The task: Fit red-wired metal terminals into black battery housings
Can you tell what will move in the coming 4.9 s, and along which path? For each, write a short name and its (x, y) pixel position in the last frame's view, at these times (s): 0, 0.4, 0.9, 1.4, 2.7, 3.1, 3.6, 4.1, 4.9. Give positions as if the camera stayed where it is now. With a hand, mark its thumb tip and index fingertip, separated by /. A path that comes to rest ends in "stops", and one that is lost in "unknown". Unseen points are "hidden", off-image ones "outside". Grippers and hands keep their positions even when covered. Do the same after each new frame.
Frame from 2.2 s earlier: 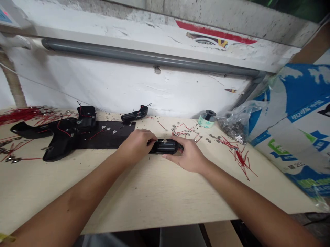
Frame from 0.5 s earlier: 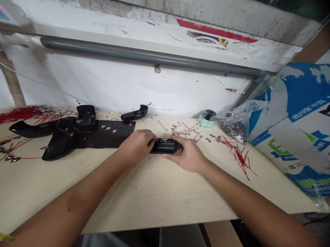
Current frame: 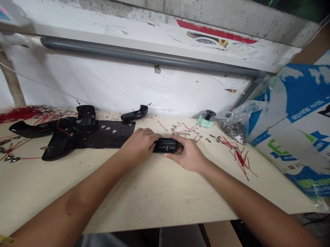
small green pressing tool: hidden hidden hidden hidden (178, 139) (174, 141) stops
left hand: (154, 142)/(162, 140) (154, 139)/(157, 143) (152, 141)/(157, 145) (161, 146)/(164, 145) (165, 145)/(163, 149) stops
right hand: (165, 155)/(165, 142) (165, 155)/(165, 141) (165, 155)/(165, 143) (165, 155)/(166, 141) (172, 139)/(173, 140) (168, 141)/(172, 147) (168, 146)/(173, 152) (169, 142)/(175, 152) (168, 142)/(172, 150)

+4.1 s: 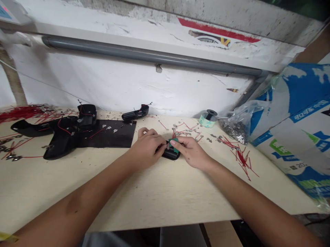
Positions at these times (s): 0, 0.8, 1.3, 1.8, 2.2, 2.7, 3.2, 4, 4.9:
small green pressing tool: (174, 143) (173, 141) (174, 141) (173, 141) (174, 142) (175, 141) (174, 145) (187, 137) (182, 143)
left hand: (166, 145)/(165, 150) (167, 145)/(165, 151) (165, 144)/(163, 149) (166, 144)/(163, 149) (167, 145)/(165, 150) (155, 138)/(157, 138) (160, 144)/(164, 144) (166, 150)/(169, 149) (167, 148)/(171, 145)
right hand: (171, 141)/(176, 151) (169, 141)/(173, 150) (171, 138)/(179, 148) (169, 141)/(174, 150) (170, 141)/(178, 151) (170, 140)/(176, 150) (168, 143)/(178, 153) (180, 133)/(177, 137) (173, 140)/(176, 148)

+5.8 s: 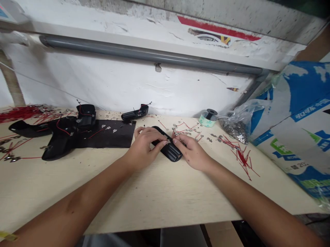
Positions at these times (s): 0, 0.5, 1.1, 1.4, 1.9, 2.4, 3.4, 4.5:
black battery housing with red wire: (167, 145) (167, 147) (167, 148) (169, 139) (168, 156) (170, 146) (168, 146) (168, 151)
small green pressing tool: (183, 143) (183, 145) (184, 143) (192, 137) hidden hidden hidden hidden
left hand: (166, 142)/(167, 143) (160, 143)/(160, 146) (167, 145)/(167, 139) (142, 118)/(148, 114) (169, 147)/(175, 144) (161, 137)/(163, 121) (164, 140)/(168, 141) (164, 142)/(167, 144)
right hand: (173, 139)/(176, 147) (173, 141)/(176, 148) (172, 139)/(174, 149) (179, 132)/(179, 142) (177, 133)/(178, 141) (175, 131)/(178, 142) (175, 132)/(177, 143) (172, 137)/(173, 147)

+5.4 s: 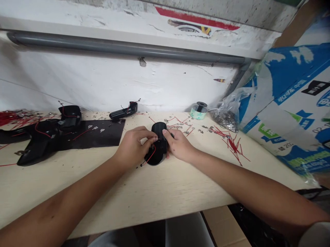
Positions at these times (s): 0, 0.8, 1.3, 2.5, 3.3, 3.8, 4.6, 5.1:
small green pressing tool: hidden hidden hidden hidden (168, 133) (161, 142) stops
left hand: (155, 138)/(158, 139) (153, 137)/(155, 138) (153, 137)/(155, 137) (155, 135)/(158, 133) (152, 133)/(156, 130) (157, 136)/(161, 132) (157, 137)/(162, 133) (157, 137)/(161, 135)
right hand: (159, 129)/(164, 142) (159, 129)/(163, 141) (159, 130)/(163, 141) (163, 127)/(164, 137) (162, 130)/(158, 125) (157, 135)/(160, 134) (158, 136)/(163, 136) (156, 137)/(162, 137)

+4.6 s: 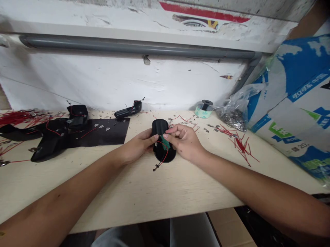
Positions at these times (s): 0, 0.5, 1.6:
black battery housing with red wire: (163, 141) (162, 142) (155, 135)
small green pressing tool: (165, 141) (164, 142) (176, 128)
left hand: (162, 135)/(167, 131) (162, 136)/(166, 134) (155, 132)/(159, 128)
right hand: (163, 134)/(167, 134) (161, 135)/(166, 135) (177, 121)/(181, 122)

